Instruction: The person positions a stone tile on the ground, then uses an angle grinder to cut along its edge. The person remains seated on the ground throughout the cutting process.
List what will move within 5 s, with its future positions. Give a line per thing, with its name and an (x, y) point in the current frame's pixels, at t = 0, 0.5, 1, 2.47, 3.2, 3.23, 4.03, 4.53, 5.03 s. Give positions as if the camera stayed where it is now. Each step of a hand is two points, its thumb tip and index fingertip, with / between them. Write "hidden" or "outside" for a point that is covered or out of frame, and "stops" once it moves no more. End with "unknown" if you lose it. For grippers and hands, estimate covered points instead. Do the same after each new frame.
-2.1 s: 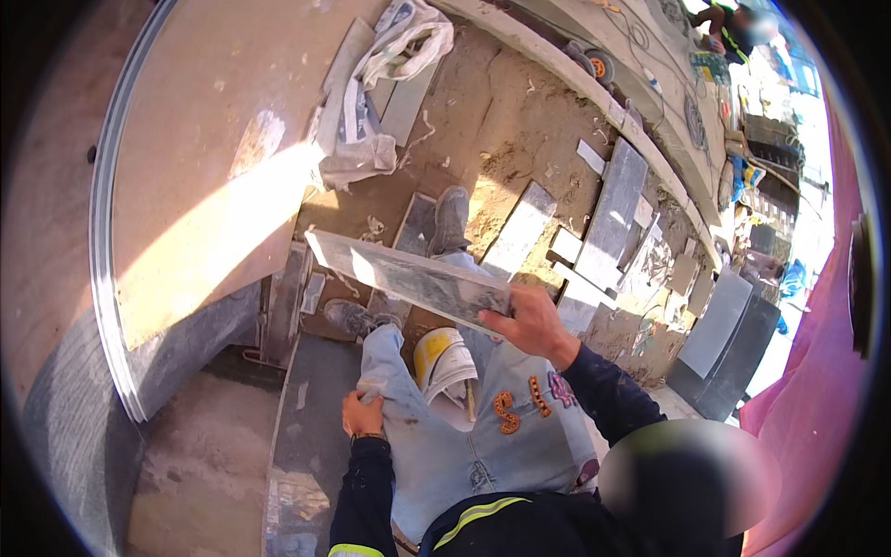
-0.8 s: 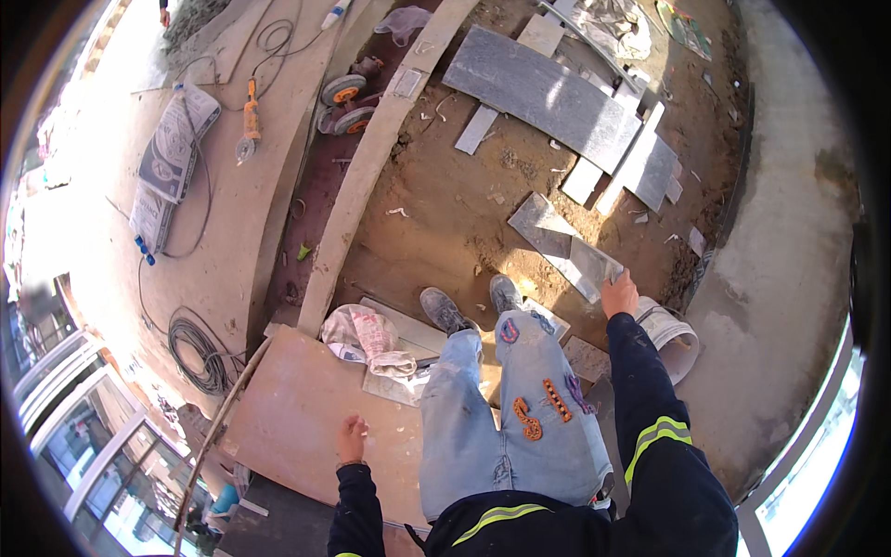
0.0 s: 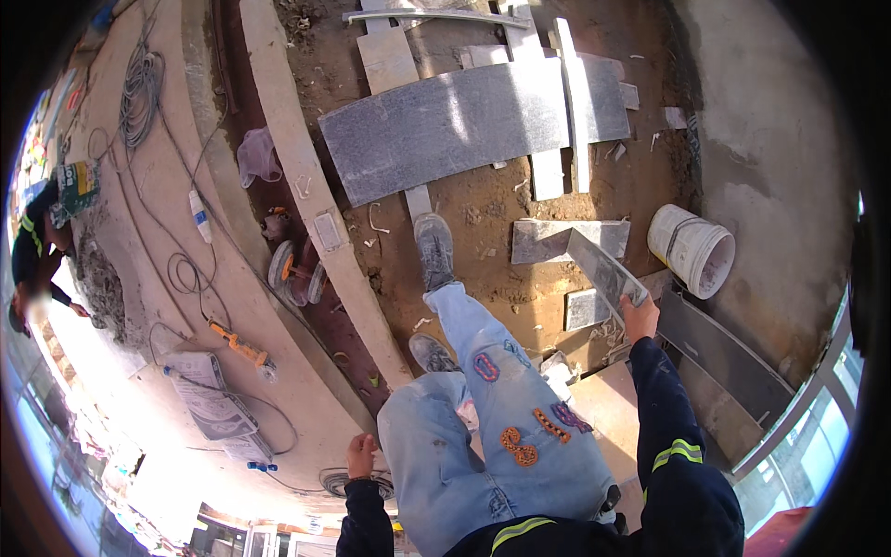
narrow gray stone tile: (607, 274) (578, 227) (595, 267) (520, 244) (511, 222) (510, 221) (513, 216) (516, 198) (505, 188)
large gray granite slab: (466, 121) (466, 121) (464, 114) (462, 121) (468, 115) (469, 113) (482, 109) stops
left hand: (368, 435)/(370, 435) (327, 189)/(320, 185) (338, 154)/(337, 160) (338, 159)/(333, 161) (333, 162)/(327, 165) (333, 162)/(329, 165) (331, 158)/(335, 162) (336, 153)/(338, 157) (348, 150)/(350, 152)
right hand: (626, 297)/(636, 293) (590, 227)/(601, 226) (627, 291)/(632, 287) (575, 308)/(570, 306) (505, 243)/(529, 217) (505, 243)/(528, 217) (503, 239)/(530, 215) (489, 184)/(521, 165) (496, 216)/(529, 196)

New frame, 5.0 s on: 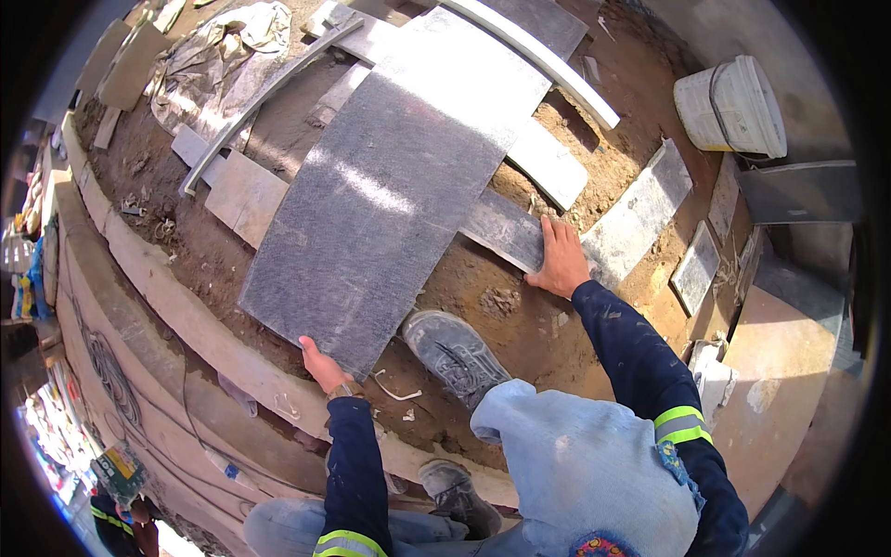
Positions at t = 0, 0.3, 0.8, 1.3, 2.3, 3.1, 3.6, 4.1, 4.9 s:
narrow gray stone tile: (512, 233) (509, 231) (491, 201) (493, 199) (492, 206) (492, 199) (499, 204) (501, 216) (501, 216)
large gray granite slab: (398, 170) (394, 171) (389, 165) (395, 171) (404, 172) (391, 179) (388, 172) (381, 195) (381, 195)
left hand: (298, 337)/(309, 331) (295, 332)/(306, 328) (288, 337)/(304, 332) (306, 332)/(317, 331) (313, 328)/(312, 338) (317, 327)/(314, 330) (323, 325)/(318, 332) (328, 331)/(327, 344) outside
right hand: (530, 275)/(548, 217) (531, 273)/(548, 218) (490, 231)/(514, 183) (515, 254)/(542, 198) (513, 253)/(535, 202) (518, 238)/(536, 188) (517, 244)/(537, 193) (544, 287)/(552, 285) (734, 417)/(748, 399)

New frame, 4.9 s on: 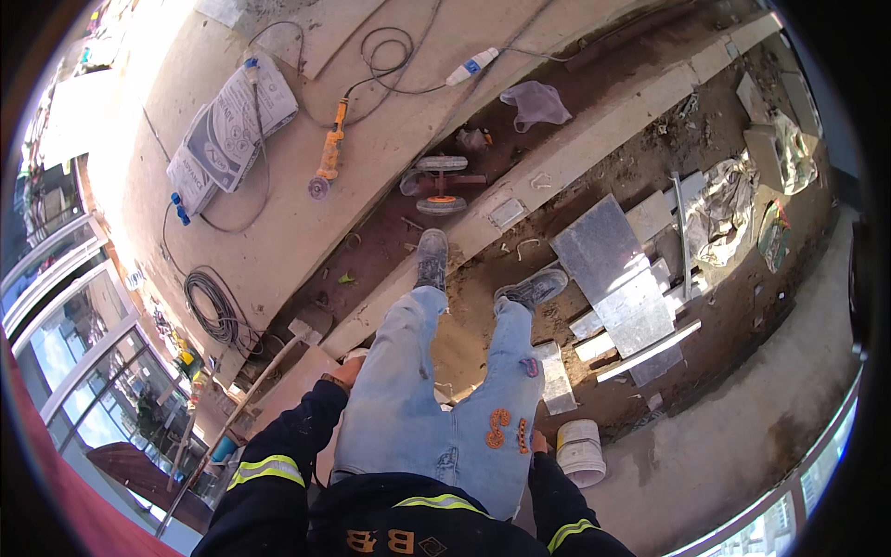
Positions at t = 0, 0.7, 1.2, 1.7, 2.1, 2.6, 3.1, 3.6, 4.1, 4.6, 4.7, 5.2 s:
orange corded angle grinder: (330, 150) (330, 150) (330, 150) (330, 150) (330, 150) (330, 150) (330, 150) (330, 150) (341, 183) (300, 224) (324, 255) (555, 444)
left hand: (376, 359)/(373, 354) (334, 329)/(332, 332) (390, 226)/(397, 214) (411, 206)/(424, 178) (32, 385)/(48, 405) (61, 277)/(67, 278) (105, 196)/(104, 196) (267, 219)/(271, 207) (295, 241)/(298, 241) (288, 215)/(327, 223) (314, 247)/(350, 255) (365, 320)/(367, 307)
right hand: (529, 424)/(526, 430) (549, 369)/(548, 366) (421, 261)/(416, 247) (443, 192)/(443, 186) outside/(125, 513) (51, 299)/(51, 289) (125, 167)/(122, 173) (361, 115)/(353, 107) (356, 216)/(368, 212) (261, 301)/(277, 295) (274, 325)/(280, 317) (485, 453)/(484, 451)

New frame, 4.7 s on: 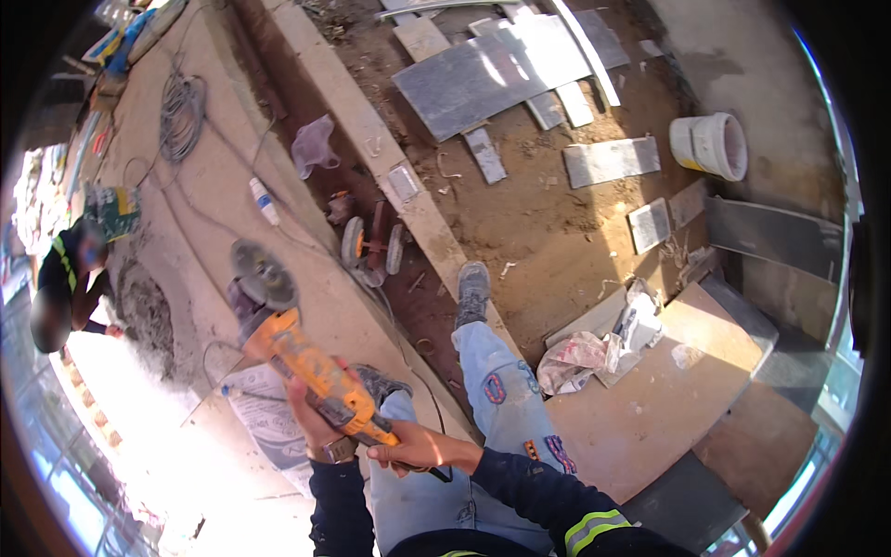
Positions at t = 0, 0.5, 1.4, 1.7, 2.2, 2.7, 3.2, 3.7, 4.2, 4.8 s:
orange corded angle grinder: (320, 373) (650, 143) (554, 139) (609, 117) (587, 66) (542, 29) (544, 33) (538, 31) (542, 28) (537, 42)
left hand: (291, 377)/(330, 348) (421, 359)/(407, 351) (487, 103)/(502, 118) (570, 70)/(584, 93) (554, 41)/(550, 55) (506, 10)/(503, 19) (511, 13)/(507, 22) (504, 9)/(502, 19) (505, 9)/(499, 13) (503, 26)/(495, 31)
right hand: (374, 458)/(384, 449) (634, 241)/(635, 244) (620, 200)/(621, 214) (679, 165)/(661, 180) (608, 95)/(598, 114) (541, 50)/(527, 60) (548, 52)/(533, 61) (543, 47)/(533, 58) (544, 45)/(533, 55) (535, 87)/(536, 83)

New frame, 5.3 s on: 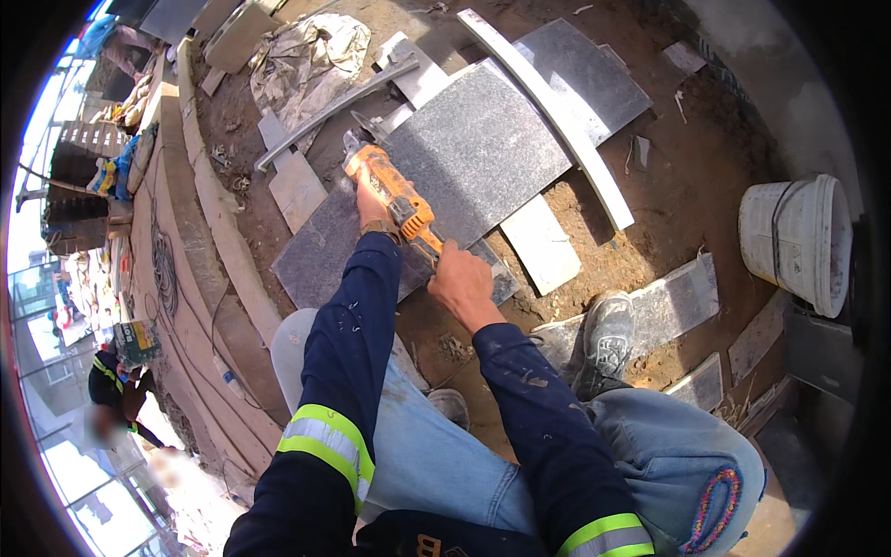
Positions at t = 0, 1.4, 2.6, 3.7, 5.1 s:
left hand: (360, 161)/(389, 163) (371, 157)/(398, 164) (372, 157)/(400, 164) (371, 156)/(398, 161) (378, 156)/(398, 162)

